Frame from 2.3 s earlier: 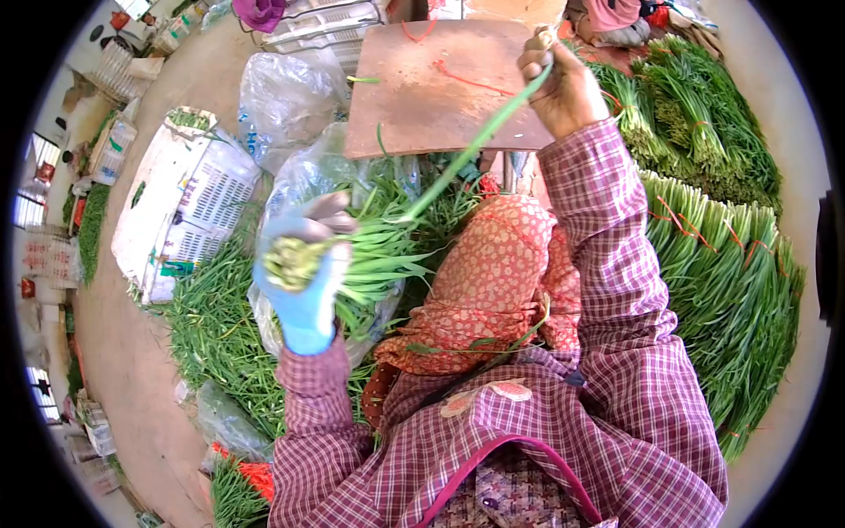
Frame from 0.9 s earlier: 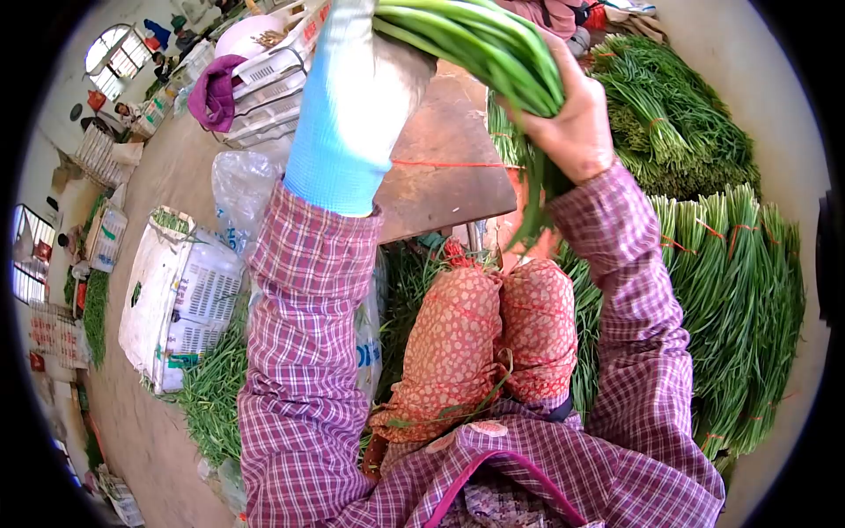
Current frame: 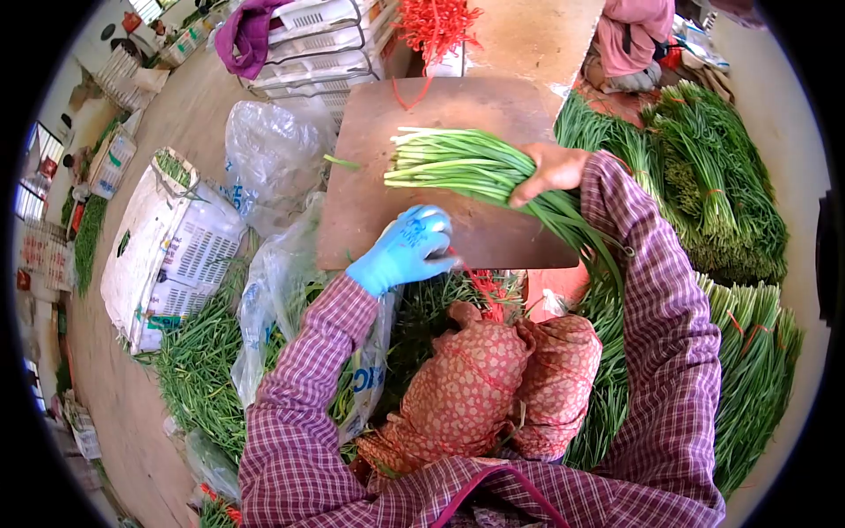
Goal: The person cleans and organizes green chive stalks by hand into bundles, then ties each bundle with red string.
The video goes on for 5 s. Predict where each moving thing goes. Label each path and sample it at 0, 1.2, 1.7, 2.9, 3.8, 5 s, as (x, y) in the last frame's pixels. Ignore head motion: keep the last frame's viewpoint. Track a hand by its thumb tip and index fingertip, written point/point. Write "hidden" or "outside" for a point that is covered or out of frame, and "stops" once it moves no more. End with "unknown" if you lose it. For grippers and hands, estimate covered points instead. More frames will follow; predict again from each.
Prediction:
bunch of cleaned green chives: (488, 169) (475, 176) (497, 166) (484, 169) (458, 174) (469, 166)
red tying string: (467, 272) (447, 247) stops
left hand: (456, 264)/(435, 252) (444, 230)/(429, 145) (446, 217)/(432, 147) (449, 213)/(440, 150) (321, 157)/(323, 147) (387, 203)/(389, 175)
right hand: (515, 209)/(495, 177) (470, 212)/(452, 156) (633, 187)/(626, 174) (561, 137)/(563, 138) (494, 202)/(488, 190) (427, 196)/(440, 197)

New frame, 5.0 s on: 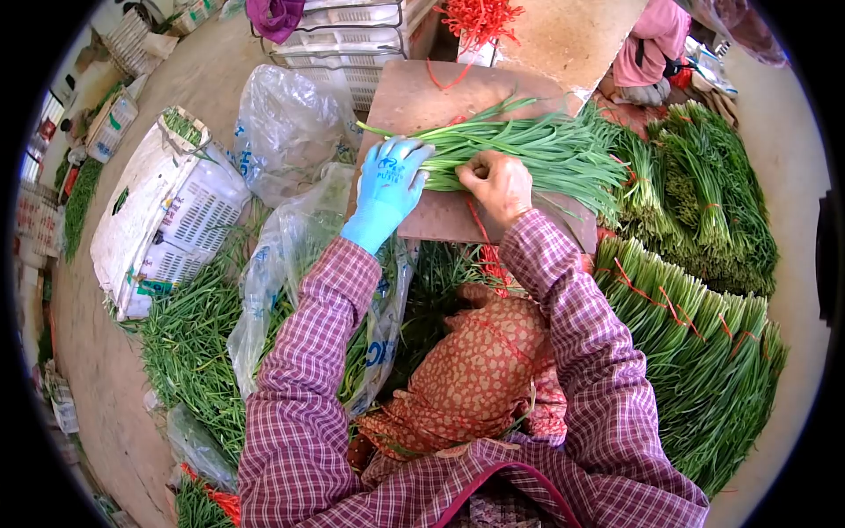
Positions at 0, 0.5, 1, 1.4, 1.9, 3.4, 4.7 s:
clear plastic bag of chives with blue lettering: (317, 284) (317, 284) (317, 284) (317, 284) (317, 284) (310, 328) (301, 339)
left hand: (424, 174)/(430, 146) (434, 166)/(436, 152) (432, 156)/(431, 147) (376, 164)/(376, 139) (323, 405)/(301, 388) (342, 433)/(332, 426) (314, 412)/(313, 401)
right hand: (464, 171)/(475, 173) (459, 171)/(466, 170) (463, 142)/(457, 148) (469, 205)/(464, 189) (340, 361)/(333, 350) (341, 379)/(319, 372) (367, 394)/(338, 393)

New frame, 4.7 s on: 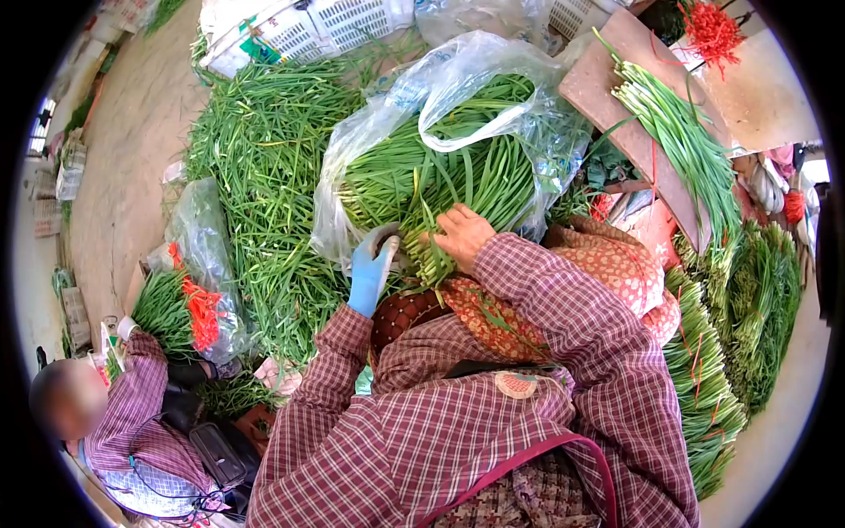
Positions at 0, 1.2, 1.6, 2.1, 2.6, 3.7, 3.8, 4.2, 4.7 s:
thick bunch of untrimmed green chives: (456, 224) (543, 130) (576, 104) (669, 146) (594, 176) (493, 141) (488, 140) (495, 133) (492, 141)
left hand: (393, 239)/(395, 228) (395, 103)/(398, 79) (547, 172)/(521, 89) (638, 213)/(590, 114) (529, 260)/(538, 236) (445, 223)/(449, 195) (438, 217)/(441, 190) (466, 223)/(434, 134) (446, 204)/(438, 142)
right hand: (458, 250)/(429, 233) (564, 115)/(540, 97) (578, 111)/(584, 75) (749, 92)/(720, 65) (721, 121)/(692, 100) (679, 147)/(679, 139) (687, 157)/(688, 151) (658, 147)/(669, 138) (683, 175)/(685, 173)

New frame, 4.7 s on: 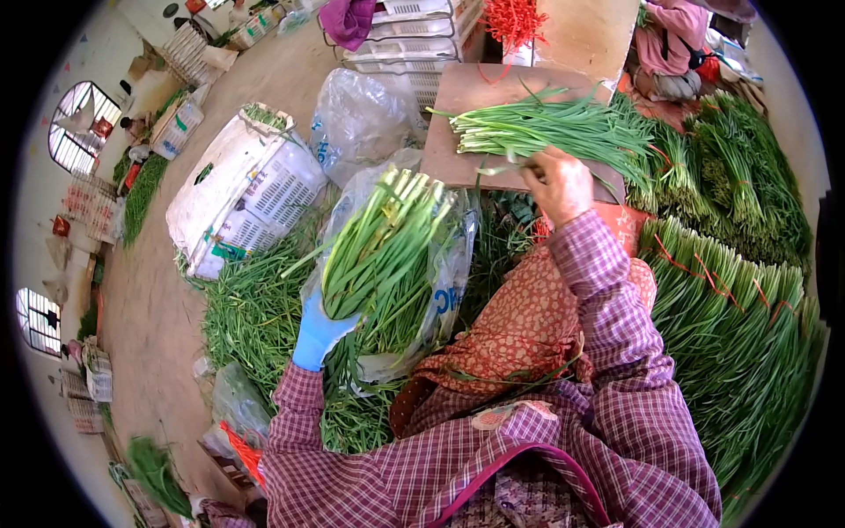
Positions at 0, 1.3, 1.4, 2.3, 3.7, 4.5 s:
thick bunch of untrimmed green chives: (376, 257) (342, 222) (344, 220) (341, 190) (358, 201) (371, 203)
left hand: (368, 313)/(346, 277) (316, 261)/(280, 224) (318, 262)/(283, 226) (323, 242)/(281, 208) (353, 270)/(325, 231) (367, 280)/(348, 236)
right hand: (523, 170)/(528, 166) (529, 187)/(538, 181) (515, 209)/(523, 200) (447, 340)/(454, 338) (412, 186)/(405, 135) (413, 163)/(415, 148)

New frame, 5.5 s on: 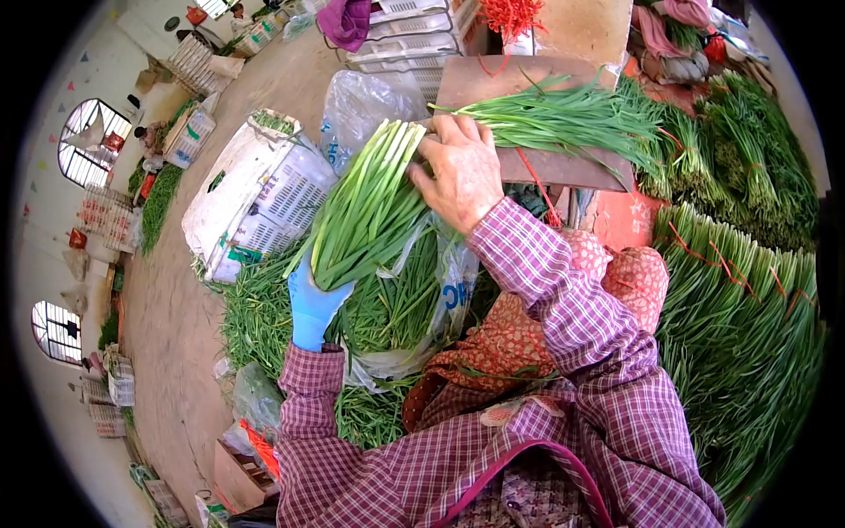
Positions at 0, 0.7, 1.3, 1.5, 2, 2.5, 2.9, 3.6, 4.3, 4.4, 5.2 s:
thick bunch of untrimmed green chives: (366, 211) (358, 216) (346, 224) (329, 225) (349, 229) (343, 242) (364, 245) (346, 255) (360, 254) (361, 248) (354, 262)
left hand: (353, 282)/(317, 240) (342, 276)/(303, 237) (326, 280)/(288, 245) (337, 289)/(319, 257) (356, 297)/(346, 266) (348, 310)/(363, 301) (366, 322)/(384, 316) (354, 322)/(371, 319) (355, 328)/(398, 322) (356, 326)/(400, 321) (351, 334)/(373, 329)
right hand: (407, 167)/(415, 147) (424, 172)/(436, 153) (515, 160)/(528, 157) (497, 197)/(503, 188) (422, 163)/(439, 144) (483, 178)/(485, 167) (409, 197)/(416, 183) (502, 215)/(489, 215) (414, 199)/(417, 188) (421, 194)/(423, 184) (470, 211)/(469, 169)

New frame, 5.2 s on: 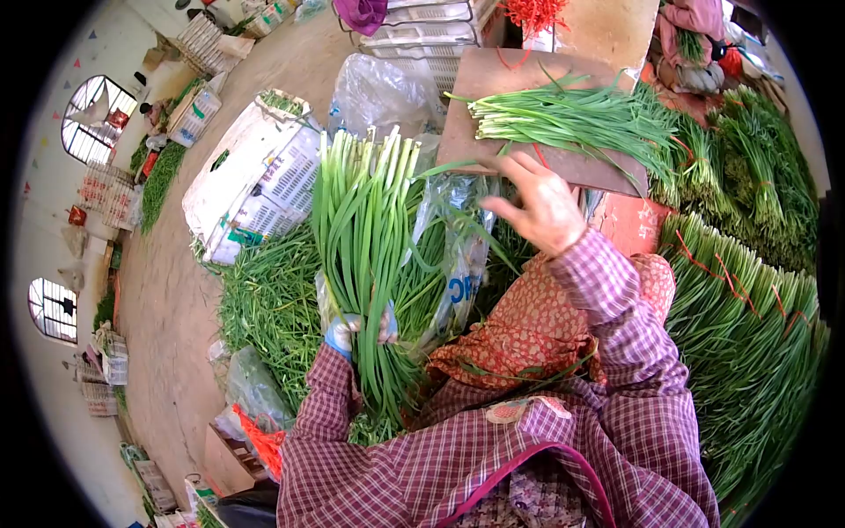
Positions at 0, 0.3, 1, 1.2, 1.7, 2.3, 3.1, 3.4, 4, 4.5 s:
thick bunch of untrimmed green chives: (363, 251) (369, 247) (362, 206) (371, 200) (382, 199) (389, 193) (423, 212) (422, 219) (377, 221) (378, 229)
left hand: (356, 326)/(378, 321) (356, 334)/(382, 324) (393, 265)/(373, 236) (394, 262)/(375, 234) (390, 259)/(361, 234) (361, 248)/(326, 207) (359, 258)/(373, 203) (353, 264)/(380, 208) (317, 267)/(326, 214) (327, 274)/(336, 216)
right hand: (489, 206)/(491, 162) (465, 173)/(476, 167) (372, 263)/(398, 246) (379, 282)/(400, 276) (459, 235)/(473, 220) (457, 165)/(466, 153) (473, 169)/(493, 156) (477, 178)/(489, 170) (571, 194)/(579, 185) (448, 167)/(444, 162)

